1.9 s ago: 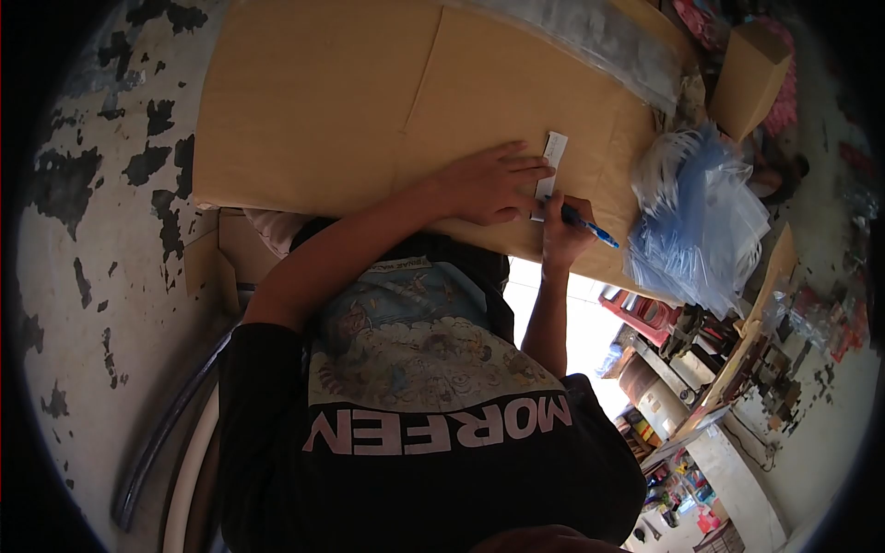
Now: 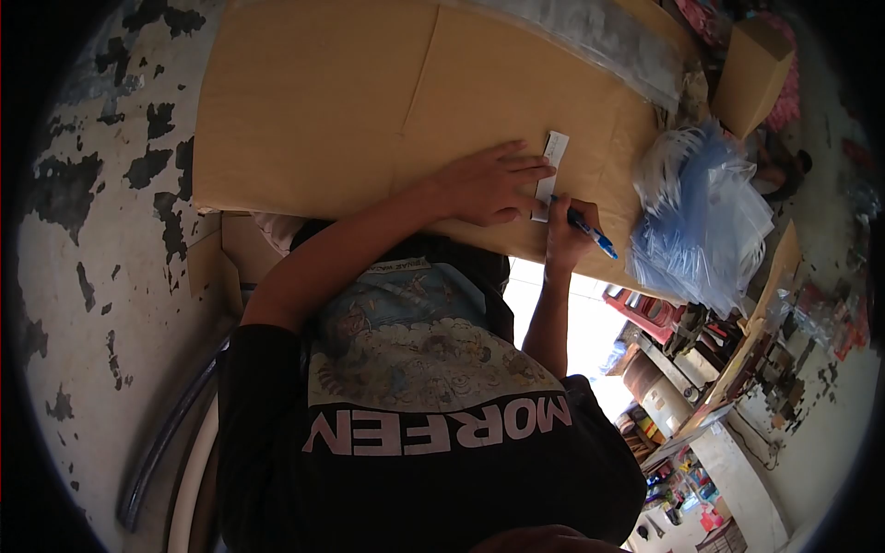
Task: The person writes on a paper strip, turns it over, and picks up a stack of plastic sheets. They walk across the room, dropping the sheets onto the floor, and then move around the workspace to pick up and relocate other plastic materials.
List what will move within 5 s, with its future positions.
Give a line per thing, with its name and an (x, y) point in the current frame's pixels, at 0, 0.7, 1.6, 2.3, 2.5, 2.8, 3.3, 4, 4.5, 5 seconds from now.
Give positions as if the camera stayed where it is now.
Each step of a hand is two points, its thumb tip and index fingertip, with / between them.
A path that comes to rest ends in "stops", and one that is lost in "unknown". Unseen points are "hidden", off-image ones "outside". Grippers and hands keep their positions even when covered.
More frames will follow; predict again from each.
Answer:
blue ballpoint pen: (586, 228) (602, 232) (617, 181) stops
folded white paper strip: (549, 176) (549, 176) (549, 176) (515, 160) (500, 148) (470, 132) (462, 128) (447, 141) (439, 147) (424, 143)
right hand: (563, 192)/(565, 202) (590, 198)/(583, 211) (612, 194)/(627, 202) (544, 181)/(527, 169) (535, 174)/(512, 164) (511, 182)/(486, 168) (476, 212)/(475, 191) (465, 205)/(469, 207) (464, 207)/(468, 209) (458, 199)/(462, 198)

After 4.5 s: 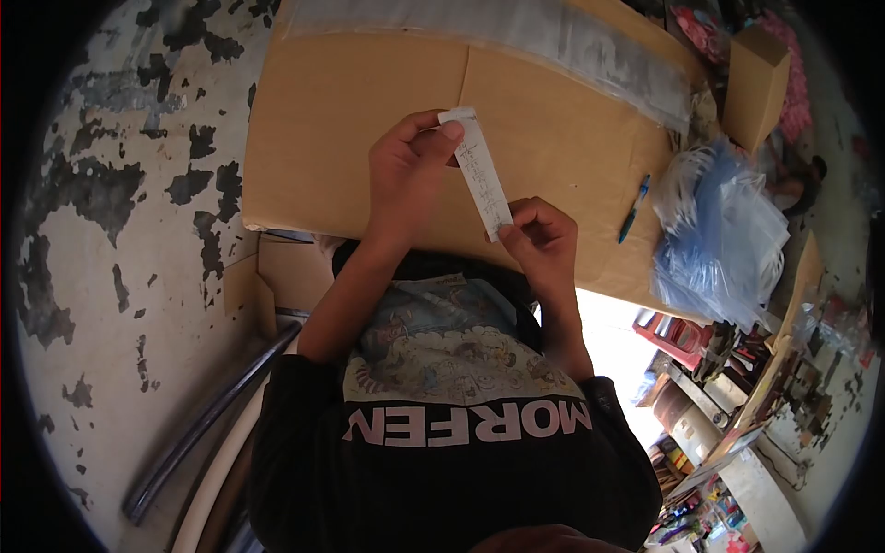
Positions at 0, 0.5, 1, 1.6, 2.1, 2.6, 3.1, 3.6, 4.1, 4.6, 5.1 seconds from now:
folded white paper strip: (478, 174) (464, 170) (472, 168) (477, 165) (458, 155) (447, 151) (449, 145) (467, 138) (446, 143) (451, 143) (462, 137)
left hand: (456, 124)/(458, 114) (416, 117)/(423, 113) (419, 113)/(437, 113) (425, 113)/(441, 107) (397, 122)/(420, 97) (396, 106)/(417, 84) (388, 103)/(409, 81) (420, 120)/(424, 92) (407, 124)/(404, 102) (413, 121)/(408, 102) (414, 110)/(421, 92)
right hand: (502, 225)/(505, 226) (496, 218)/(500, 217) (498, 217)/(501, 217) (524, 182)/(500, 171) (489, 180)/(480, 162) (457, 189)/(479, 150) (471, 194)/(485, 162) (514, 171)/(485, 167) (494, 175)/(460, 174) (504, 170)/(458, 178) (496, 170)/(459, 170)

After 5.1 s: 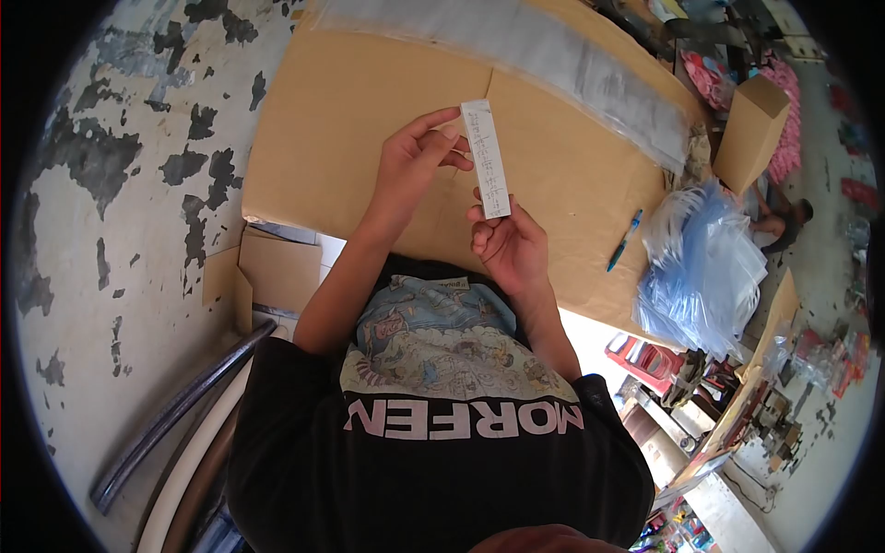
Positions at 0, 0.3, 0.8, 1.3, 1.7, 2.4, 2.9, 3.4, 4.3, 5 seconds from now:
folded white paper strip: (487, 159) (482, 156) (476, 156) (488, 157) (487, 157) (478, 160) (469, 164) (444, 168) stops
right hand: (516, 195)/(482, 191) (509, 191)/(475, 187) (502, 190)/(465, 187) (515, 192)/(481, 187) (513, 192)/(483, 189) (508, 193)/(477, 194) (501, 198)/(477, 190) (464, 220)/(486, 195) (468, 210)/(458, 204) (460, 210)/(456, 208)

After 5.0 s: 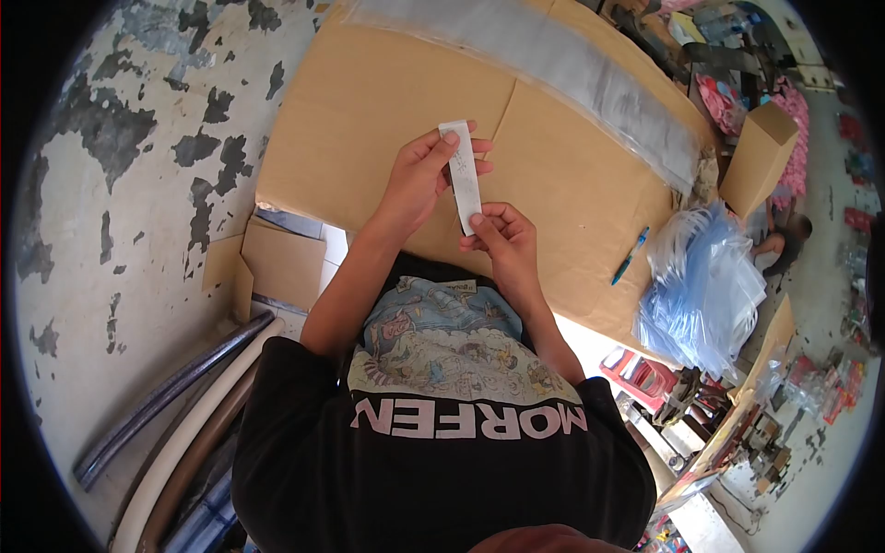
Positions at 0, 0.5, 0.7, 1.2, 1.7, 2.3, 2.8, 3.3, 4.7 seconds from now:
folded white paper strip: (463, 177) (471, 173) (475, 171) (480, 170) (613, 228) (627, 242) stops
stack of long translucent plastic sheets: (538, 48) (538, 48) (538, 48) (538, 48) (538, 48) (538, 48) (545, 53) (549, 63) (520, 112)
left hand: (451, 129)/(473, 124) (457, 130)/(474, 125) (469, 140)/(475, 123) (488, 165)/(477, 117) (471, 165)/(460, 127) (467, 161)/(471, 150) (470, 163)/(472, 156) (480, 145)/(489, 142) (547, 156)/(545, 157)
right hand: (479, 212)/(474, 210) (493, 205)/(487, 206) (495, 203)/(490, 204) (500, 200)/(489, 195) (620, 248)/(621, 243) (678, 170)/(674, 172) (689, 152)/(685, 153) (697, 156)/(706, 150) (648, 266)/(649, 256)

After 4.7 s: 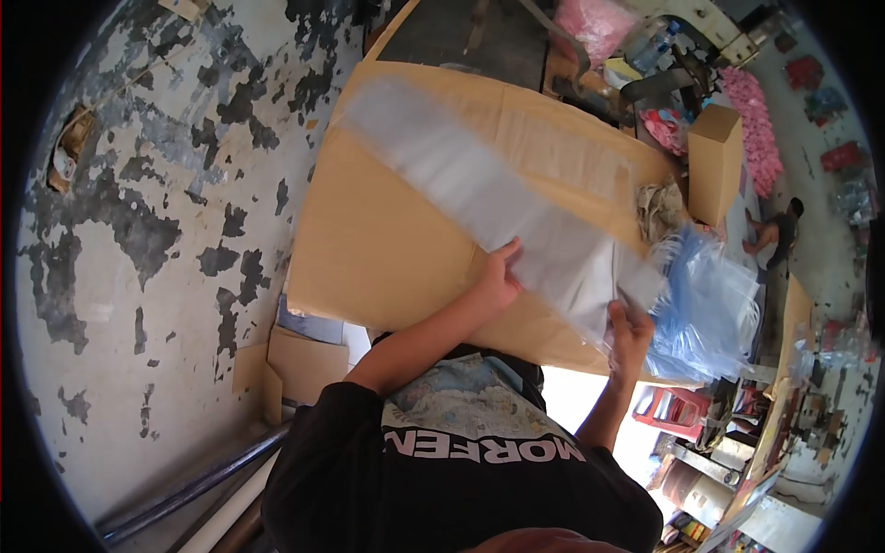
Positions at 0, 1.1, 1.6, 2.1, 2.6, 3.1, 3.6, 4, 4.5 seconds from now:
stack of long translucent plastic sheets: (495, 203) (512, 267) (442, 263) (439, 260) (441, 244) (455, 184) (449, 208) (456, 229) (506, 227)
left hand: (519, 237)/(519, 238) (414, 155)/(412, 152) (279, 263)/(282, 256) (216, 267)/(256, 255) (273, 244)/(271, 238) (298, 237)/(288, 224) (291, 236)/(282, 230) (304, 242)/(299, 231) (304, 220)/(303, 216)
right hand: (617, 300)/(617, 292) (653, 358)/(650, 356) (607, 259)/(609, 260) (600, 240)/(594, 232) (607, 234)/(606, 233) (626, 225)/(626, 217) (629, 220)/(628, 210) (621, 220)/(622, 212) (675, 304)/(673, 301)

